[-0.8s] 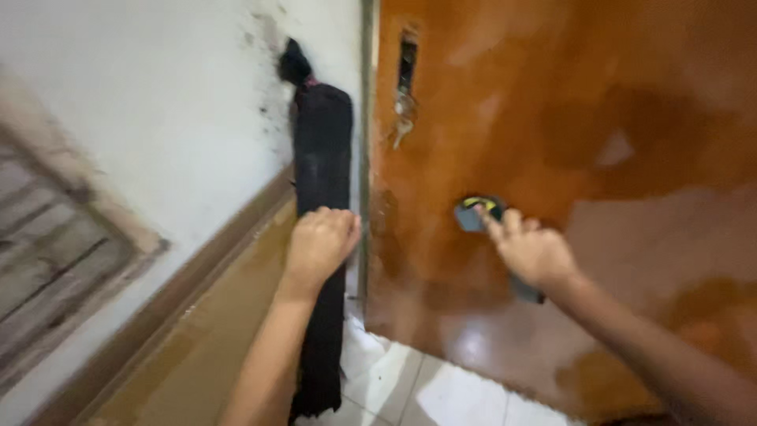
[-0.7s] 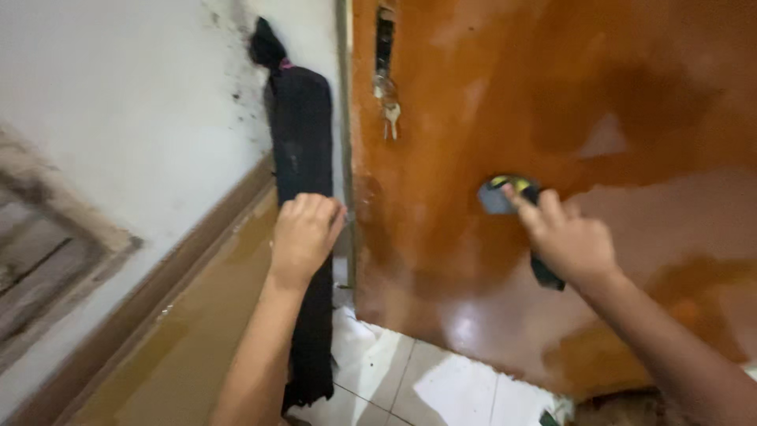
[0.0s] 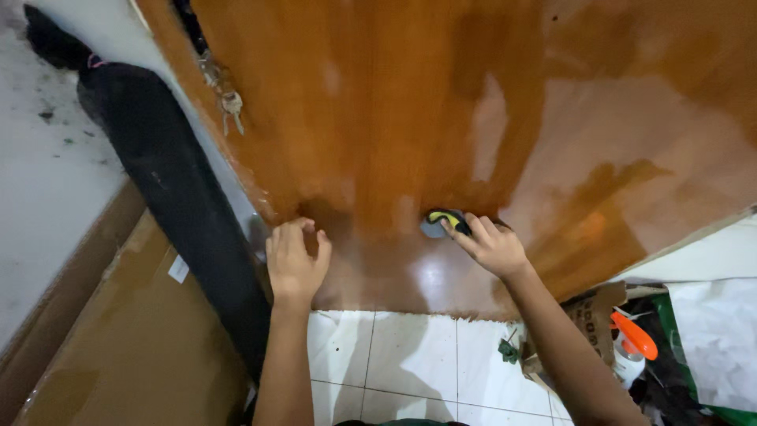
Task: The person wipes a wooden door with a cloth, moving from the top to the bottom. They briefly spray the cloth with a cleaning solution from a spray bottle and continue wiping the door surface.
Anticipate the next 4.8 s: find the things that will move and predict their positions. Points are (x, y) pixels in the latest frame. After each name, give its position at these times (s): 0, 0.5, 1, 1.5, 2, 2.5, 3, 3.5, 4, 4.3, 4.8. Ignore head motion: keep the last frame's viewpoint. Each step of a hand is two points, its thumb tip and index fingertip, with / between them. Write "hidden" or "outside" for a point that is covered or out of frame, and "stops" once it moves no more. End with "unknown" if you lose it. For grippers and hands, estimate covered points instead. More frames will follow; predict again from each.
gray, black and yellow cloth: (450, 224) (479, 203) (446, 228) (437, 221) (432, 252) (423, 201) (382, 244) (334, 225) (302, 200) (300, 217) (348, 239)
left hand: (321, 233)/(309, 224) (360, 248)/(342, 232) (374, 305)/(359, 288) (361, 331)/(346, 316) (371, 311)/(358, 293) (353, 306)/(340, 291) (311, 306)/(299, 294) (279, 303)/(266, 294) (257, 291)/(243, 282) (257, 287)/(244, 279) (260, 306)/(248, 298)
right hand: (470, 231)/(445, 217) (470, 229)/(484, 197) (456, 251)/(445, 227) (457, 240)/(437, 219) (438, 262)/(424, 244) (434, 217)/(419, 196) (394, 253)/(378, 238) (344, 236)/(330, 220) (323, 217)/(303, 200) (308, 231)/(295, 214) (360, 248)/(347, 237)

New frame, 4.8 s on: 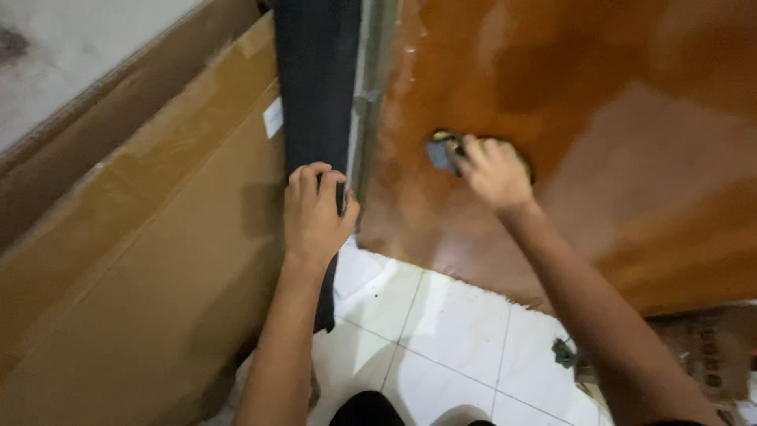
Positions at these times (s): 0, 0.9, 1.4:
gray, black and yellow cloth: (459, 153) (580, 221) (672, 210)
left hand: (349, 193)/(340, 178) (502, 215)/(499, 201) (565, 223)/(564, 211)
right hand: (471, 167)/(458, 151) (588, 240)/(575, 220) (677, 228)/(671, 208)

